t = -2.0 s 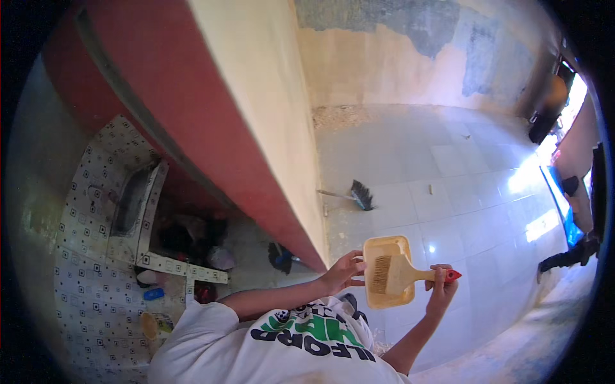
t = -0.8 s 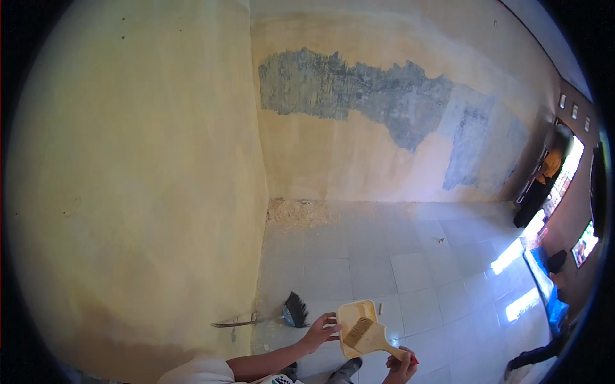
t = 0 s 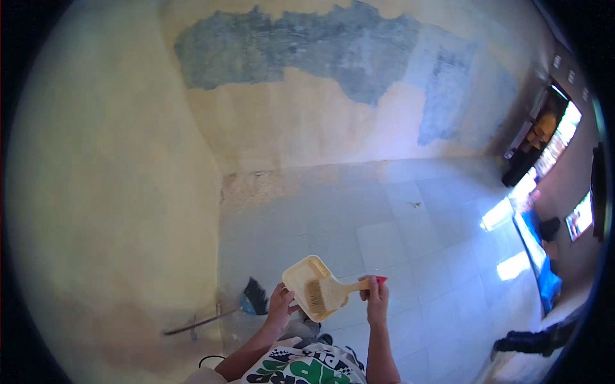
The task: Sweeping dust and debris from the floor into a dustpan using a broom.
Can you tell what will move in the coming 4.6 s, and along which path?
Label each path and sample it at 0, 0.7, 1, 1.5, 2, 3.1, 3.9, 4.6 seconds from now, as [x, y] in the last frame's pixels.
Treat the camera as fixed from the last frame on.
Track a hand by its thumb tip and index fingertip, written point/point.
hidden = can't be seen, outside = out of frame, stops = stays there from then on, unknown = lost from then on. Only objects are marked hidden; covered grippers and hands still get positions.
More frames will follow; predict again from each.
yellow plastic tray: [314, 287] [354, 239] [368, 245] [343, 280] [339, 315] [462, 297] [465, 234] [452, 190]
paintbrush with red-tipped handle: [344, 289] [377, 236] [388, 236] [367, 261] [362, 297] [477, 288] [479, 231] [460, 181]
left hand: [292, 294]/[291, 284] [339, 245]/[335, 234] [354, 257]/[345, 248] [330, 298]/[319, 287] [324, 334]/[316, 324] [454, 311]/[446, 302] [456, 241]/[449, 236] [450, 197]/[441, 196]
right hand: [377, 277]/[364, 282] [436, 223]/[432, 225] [472, 216]/[483, 218] [450, 286]/[463, 269] [419, 302]/[418, 306] [469, 359]/[468, 365] [476, 302]/[474, 305] [469, 194]/[468, 196]

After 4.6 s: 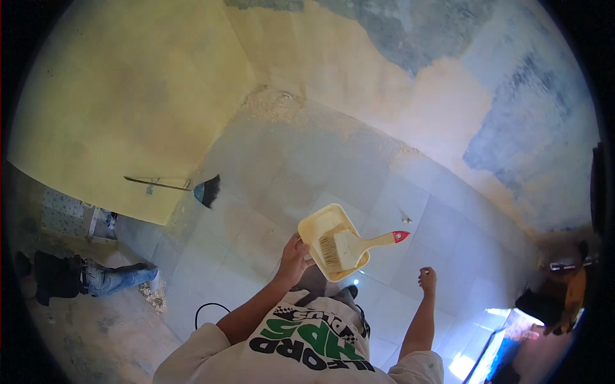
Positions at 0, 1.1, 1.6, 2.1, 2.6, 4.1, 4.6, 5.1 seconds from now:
yellow plastic tray: [332, 241] [322, 136] [347, 157] [360, 175] [266, 213] [115, 226] [108, 228] [126, 209]
paintbrush with red-tipped handle: [363, 245] [342, 127] [372, 151] [389, 159] [284, 192] [118, 224] [110, 225] [129, 204]
broom with blue head and black bristles: [178, 188] [178, 188] [178, 188] [178, 188] [178, 188] [178, 188] [181, 198] [191, 203]
left hand: [307, 244]/[309, 233] [308, 141]/[311, 138] [329, 161]/[328, 156] [343, 189]/[337, 181] [255, 236]/[253, 226] [108, 228]/[115, 226] [96, 231]/[104, 229] [118, 210]/[126, 205]
right hand: [421, 271]/[420, 272] [437, 255]/[435, 257] [459, 220]/[456, 221] [443, 200]/[442, 201] [378, 197]/[380, 199] [154, 200]/[160, 194] [146, 210]/[151, 203] [182, 208]/[185, 209]

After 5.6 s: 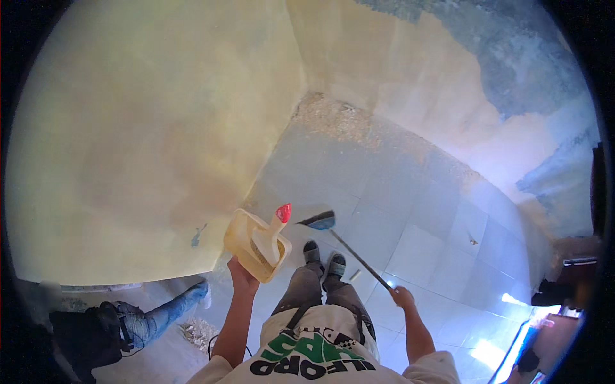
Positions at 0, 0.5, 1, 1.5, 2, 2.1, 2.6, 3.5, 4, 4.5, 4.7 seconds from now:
yellow plastic tray: [257, 245] [305, 191] [370, 131] [425, 128] [460, 139] [462, 142] [453, 139] [466, 122] [452, 122] [388, 141] [381, 153]
paintbrush with red-tipped handle: [272, 236] [327, 185] [391, 134] [437, 133] [467, 146] [469, 148] [461, 141] [472, 127] [454, 123] [392, 140] [382, 149]
broom with blue head and black bristles: [348, 248] [441, 276] [451, 268] [503, 235] [498, 176] [494, 171] [430, 135] [503, 215] [480, 190] [433, 141] [408, 128]
left hand: [234, 255]/[246, 243] [281, 195]/[292, 189] [351, 127]/[356, 128] [420, 121]/[414, 124] [462, 131]/[449, 136] [464, 134]/[450, 139] [452, 131]/[439, 137] [465, 114]/[457, 117] [451, 116]/[443, 118] [386, 140]/[378, 138] [380, 154]/[371, 152]
right hand: [389, 290]/[394, 292] [435, 313]/[432, 317] [448, 320]/[452, 319] [522, 249]/[522, 250] [512, 171]/[512, 173] [509, 165]/[510, 167] [464, 134]/[463, 137] [526, 218]/[526, 220] [502, 186]/[501, 190] [442, 124]/[442, 126] [417, 104]/[415, 105]

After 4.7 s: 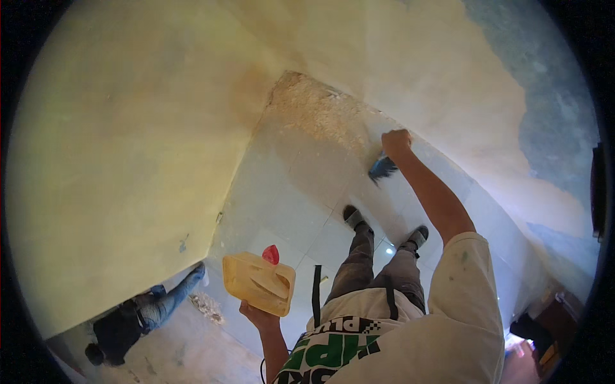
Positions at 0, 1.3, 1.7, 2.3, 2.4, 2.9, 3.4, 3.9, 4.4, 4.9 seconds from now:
yellow plastic tray: [258, 283] [401, 257] [309, 256] [314, 238] [334, 227] [409, 234] [396, 264] [348, 272] [350, 265] [371, 238]
paintbrush with red-tipped handle: [267, 274] [418, 250] [325, 244] [336, 224] [358, 215] [422, 227] [407, 255] [354, 259] [359, 247] [387, 220]
broom with blue head and black bristles: [390, 156] [461, 258] [385, 174] [433, 217] [457, 232] [501, 239] [472, 197] [401, 156] [437, 204] [480, 253]
left hand: [245, 297]/[252, 277] [378, 275]/[385, 250] [288, 276]/[297, 248] [293, 249]/[301, 228] [313, 241]/[320, 220] [394, 250]/[395, 223] [382, 283]/[387, 256] [336, 297]/[338, 271] [340, 287]/[340, 260] [356, 261]/[355, 234]
right hand: [393, 147]/[392, 145] [471, 296]/[472, 302] [404, 204]/[404, 205] [454, 264]/[454, 268] [470, 280]/[469, 284] [484, 256]/[485, 258] [446, 205]/[446, 208] [390, 183]/[392, 179] [469, 244]/[469, 237] [487, 285]/[488, 286]

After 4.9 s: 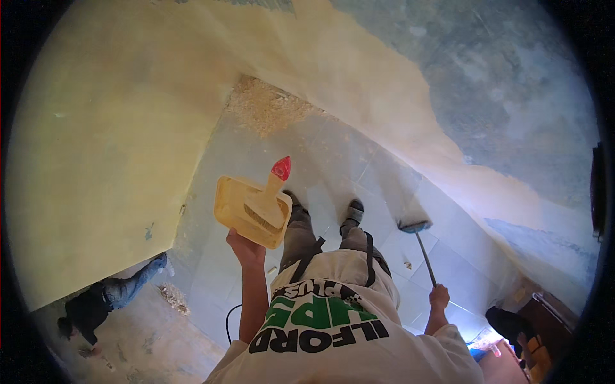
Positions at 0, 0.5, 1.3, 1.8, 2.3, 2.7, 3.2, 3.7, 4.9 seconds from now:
yellow plastic tray: [253, 211] [197, 237] [210, 217] [200, 213] [192, 228] [196, 189] [181, 201] [192, 238] [182, 246]
paintbrush with red-tipped handle: [269, 197] [206, 224] [224, 201] [212, 199] [205, 215] [214, 180] [195, 193] [203, 227] [188, 236]
broom with blue head and black bristles: [425, 254] [345, 172] [351, 205] [330, 199] [284, 140] [319, 198] [282, 162] [312, 184] [270, 188]
left hand: [233, 227]/[241, 207] [186, 251]/[191, 236] [195, 231]/[203, 217] [184, 223]/[194, 213] [176, 237]/[185, 226] [177, 198]/[189, 191] [164, 211]/[176, 199] [175, 251]/[184, 236] [173, 258]/[178, 244]
right hand: [434, 289]/[436, 290] [374, 206]/[375, 206] [381, 256]/[383, 249] [358, 242]/[360, 237] [307, 162]/[309, 162] [351, 260]/[353, 250] [306, 201]/[306, 192] [351, 229]/[357, 230] [294, 222]/[292, 220]

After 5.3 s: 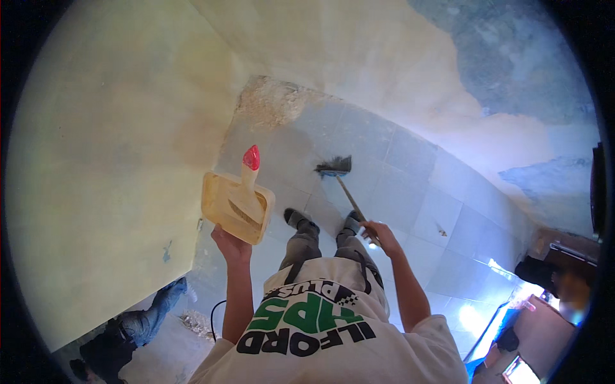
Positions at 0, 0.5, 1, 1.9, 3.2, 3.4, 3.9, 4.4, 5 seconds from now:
yellow plastic tray: [237, 207] [243, 220] [243, 253] [284, 233] [306, 202] [307, 200] [308, 194] [308, 188] [307, 196]
paintbrush with red-tipped handle: [247, 191] [254, 201] [249, 236] [298, 226] [317, 203] [318, 202] [318, 193] [317, 182] [317, 191]
broom with blue head and black bristles: [349, 196] [417, 89] [415, 131] [395, 231] [376, 231] [378, 227] [385, 230] [385, 226] [377, 237]
left hand: [218, 224]/[228, 207] [225, 237]/[231, 215] [232, 269]/[235, 247] [269, 237]/[276, 220] [288, 203]/[295, 195] [288, 202]/[297, 194] [291, 197]/[299, 189] [293, 192]/[302, 183] [292, 199]/[300, 191]
right hand: [373, 222]/[363, 225] [417, 111]/[440, 84] [411, 166]/[414, 176] [398, 251]/[403, 239] [376, 245]/[381, 233] [377, 241]/[382, 228] [381, 245]/[389, 233] [381, 240]/[389, 230] [374, 251]/[382, 239]

